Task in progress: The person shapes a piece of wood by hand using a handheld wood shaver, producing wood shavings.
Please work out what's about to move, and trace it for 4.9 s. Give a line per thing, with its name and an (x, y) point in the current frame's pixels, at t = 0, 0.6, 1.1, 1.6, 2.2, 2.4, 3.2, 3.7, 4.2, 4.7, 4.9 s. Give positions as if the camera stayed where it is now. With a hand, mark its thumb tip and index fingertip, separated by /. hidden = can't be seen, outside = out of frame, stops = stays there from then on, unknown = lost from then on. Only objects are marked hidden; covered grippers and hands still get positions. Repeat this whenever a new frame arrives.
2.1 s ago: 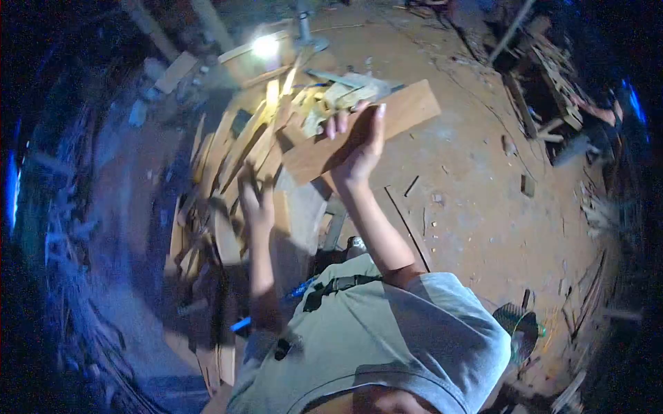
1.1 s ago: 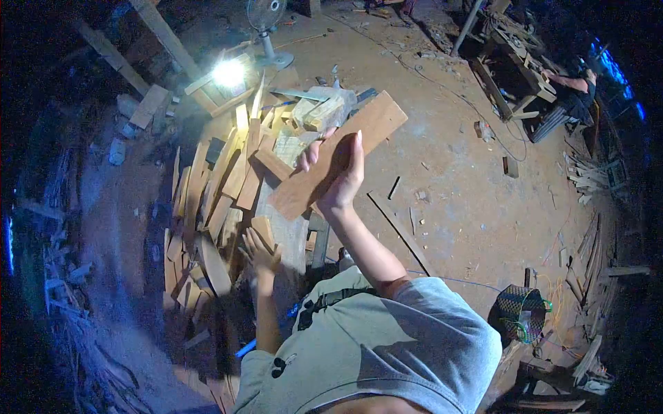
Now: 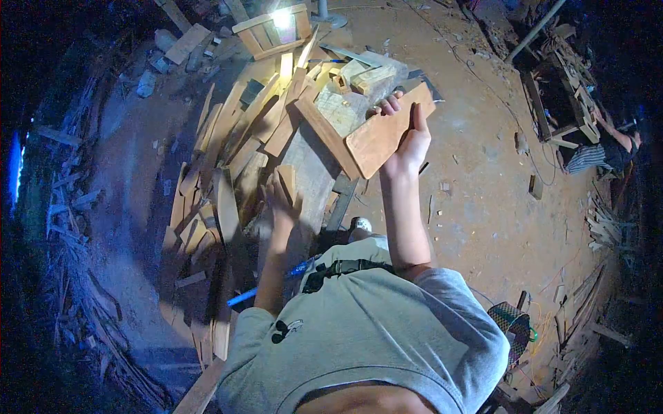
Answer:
flat rectangular wooden board: (394, 128) (383, 127) (384, 120) (383, 94) (372, 114) (372, 93) (373, 85) (369, 107) (373, 114) (413, 112) (424, 115)
gray sandpaper pad: hidden (309, 145) (275, 123) (280, 123) (263, 105) (266, 111) (277, 116) (295, 157) (325, 144) (282, 169) (279, 167)
left hand: (300, 192)/(276, 173) (345, 159)/(292, 100) (230, 147)/(264, 81) (258, 140)/(269, 83) (232, 134)/(259, 67) (236, 135)/(254, 74) (239, 134)/(268, 82) (333, 171)/(287, 103) (377, 186)/(363, 114) (329, 186)/(271, 119) (322, 184)/(266, 119)
right hand: (422, 103)/(402, 97) (401, 107)/(390, 104) (424, 103)/(391, 95) (416, 75)/(380, 69) (412, 95)/(379, 87) (414, 76)/(381, 66) (410, 68)/(377, 61) (394, 82)/(391, 88) (387, 91)/(385, 92) (448, 98)/(436, 94) (468, 106)/(450, 95)

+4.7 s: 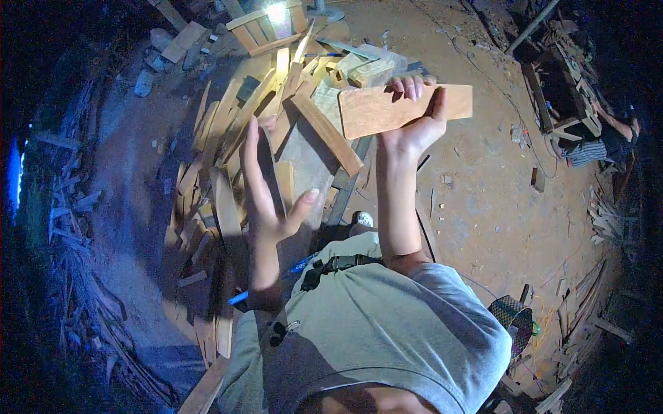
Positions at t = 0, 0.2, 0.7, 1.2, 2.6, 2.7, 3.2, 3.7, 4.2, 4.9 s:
flat rectangular wooden board: (408, 107) (419, 109) (393, 108) (320, 125) (332, 93) (329, 115) (331, 107) (335, 92) (345, 64) (355, 84)
gray sandpaper pad: (269, 171) (266, 169) (262, 136) (216, 142) (244, 135) (225, 132) (242, 120) (241, 126) (289, 125) (266, 123)
left hand: (319, 187)/(256, 120) (311, 185)/(252, 120) (326, 159)/(294, 105) (253, 162)/(192, 106) (260, 173)/(237, 120) (250, 174)/(236, 122) (228, 174)/(232, 127) (231, 164)/(242, 113) (271, 135)/(266, 111) (283, 137)/(260, 106)
right hand: (445, 91)/(431, 87) (466, 99)/(446, 88) (439, 84)/(414, 79) (324, 91)/(300, 111) (351, 70)/(321, 81) (339, 86)/(316, 102) (345, 85)/(322, 91) (341, 75)/(323, 84) (349, 58)/(329, 67) (344, 68)/(323, 75)

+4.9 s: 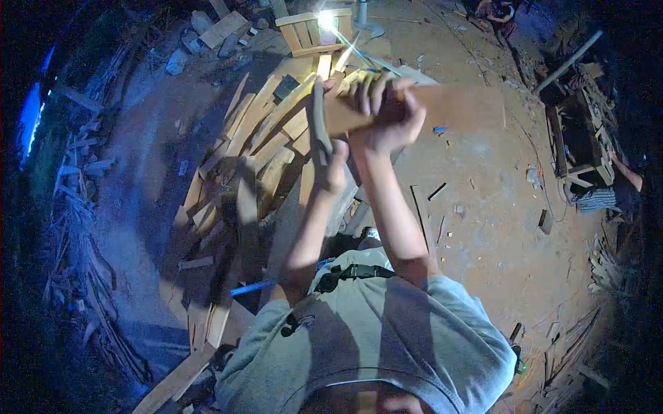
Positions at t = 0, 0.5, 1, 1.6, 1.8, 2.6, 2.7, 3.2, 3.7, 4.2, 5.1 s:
flat rectangular wooden board: (416, 108) (393, 113) (376, 89) (362, 83) (369, 72) (388, 92) (387, 95) (387, 96) (382, 95) (391, 94) (437, 94)
gray sandpaper pad: (321, 124) (302, 113) (279, 115) (282, 119) (301, 119) (335, 117) (334, 116) (333, 124) (325, 123) (335, 119) (333, 134)
left hand: (337, 141)/(316, 107) (294, 131)/(306, 80) (275, 141)/(275, 100) (281, 163)/(293, 89) (285, 151)/(303, 95) (337, 137)/(328, 113) (339, 137)/(328, 108) (342, 135)/(327, 103) (338, 134)/(323, 99) (344, 137)/(334, 115) (339, 157)/(334, 130)
right hand: (410, 92)/(390, 93) (401, 97)/(384, 103) (365, 75)/(343, 72) (347, 65)/(339, 71) (353, 58)/(350, 63) (386, 85)/(368, 78) (386, 84)/(369, 80) (386, 90)/(369, 83) (379, 85)/(362, 81) (393, 87)/(370, 79) (430, 90)/(411, 76)

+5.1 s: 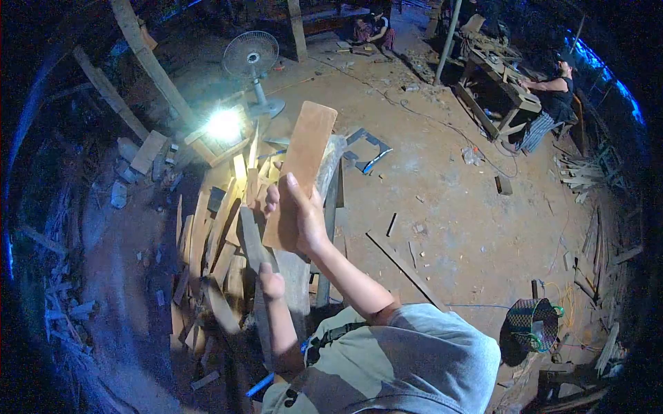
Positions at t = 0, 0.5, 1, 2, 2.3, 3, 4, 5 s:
flat rectangular wooden board: (300, 174) (297, 180) (298, 180) (297, 175) (296, 171) (302, 167) (296, 184) (302, 193)
gray sandpaper pad: (252, 238) (252, 238) (252, 240) (242, 242) (241, 243) (245, 235) (242, 220) (257, 222)
left hand: (262, 255)/(252, 233) (257, 256)/(251, 227) (264, 248)/(257, 224) (244, 253)/(240, 220) (229, 257)/(228, 223) (229, 253)/(237, 211) (229, 241)/(241, 203) (235, 254)/(243, 224)
right hand: (290, 177)/(277, 169) (287, 181)/(275, 172) (290, 179)/(274, 173) (298, 164)/(271, 178) (292, 163)/(268, 182) (299, 161)/(278, 176) (297, 165)/(280, 180) unknown

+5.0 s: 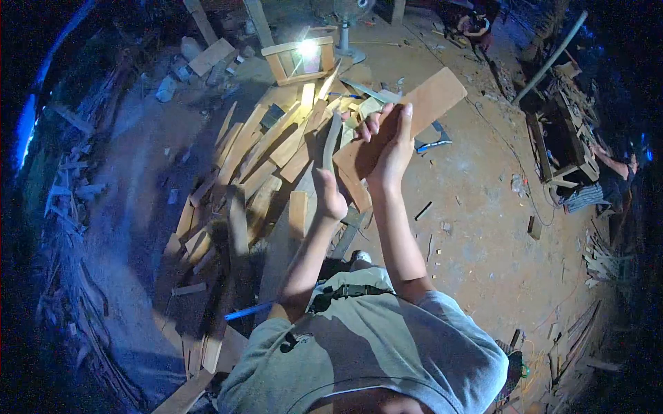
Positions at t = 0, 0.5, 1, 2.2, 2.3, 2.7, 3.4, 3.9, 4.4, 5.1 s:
flat rectangular wooden board: (397, 135) (395, 141) (404, 143) (406, 144) (406, 144) (405, 145) (405, 146) (403, 146) (400, 147) (411, 125)
gray sandpaper pad: (330, 145) (328, 160) (336, 169) (334, 168) (334, 168) (337, 165) (332, 163) (329, 160) (328, 155) (338, 140)
left hand: (296, 168)/(313, 142) (318, 165)/(328, 142) (323, 166)/(334, 148) unknown

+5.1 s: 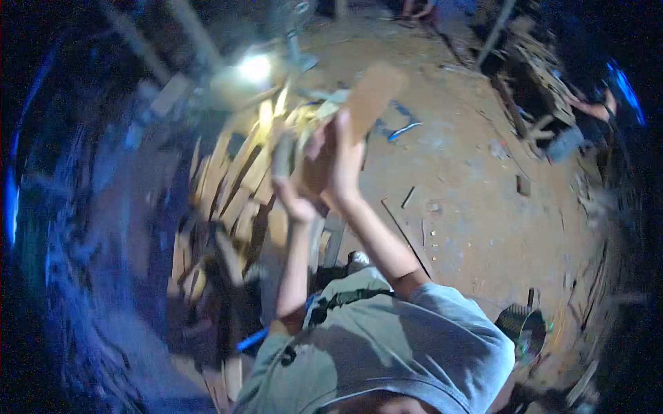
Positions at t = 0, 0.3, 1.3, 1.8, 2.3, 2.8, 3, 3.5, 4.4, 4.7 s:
flat rectangular wooden board: (347, 127) (336, 130) (337, 115) (341, 116) (347, 127) (364, 103) (334, 125) (327, 118) (356, 112) (353, 111)
gray sandpaper pad: (283, 160) (279, 168) (277, 173) (269, 175) (270, 168) (279, 166) (274, 156) (269, 153) (280, 157) (280, 159)
left hand: (271, 177)/(286, 143) (249, 191)/(267, 164) (238, 198)/(254, 171) (275, 197)/(268, 146) (279, 196)/(274, 143) (273, 183)/(272, 133) (256, 176)/(260, 148) (253, 164)/(264, 136) (264, 176)/(267, 130) (263, 175)/(269, 133)
right hand: (354, 111)/(331, 127) (338, 105)/(320, 117) (332, 103)/(314, 116) (334, 101)/(319, 117) (340, 113)/(322, 127) (349, 95)/(333, 106) (334, 105)/(318, 117) (325, 106)/(312, 120) (345, 100)/(328, 109) (344, 101)/(327, 112)

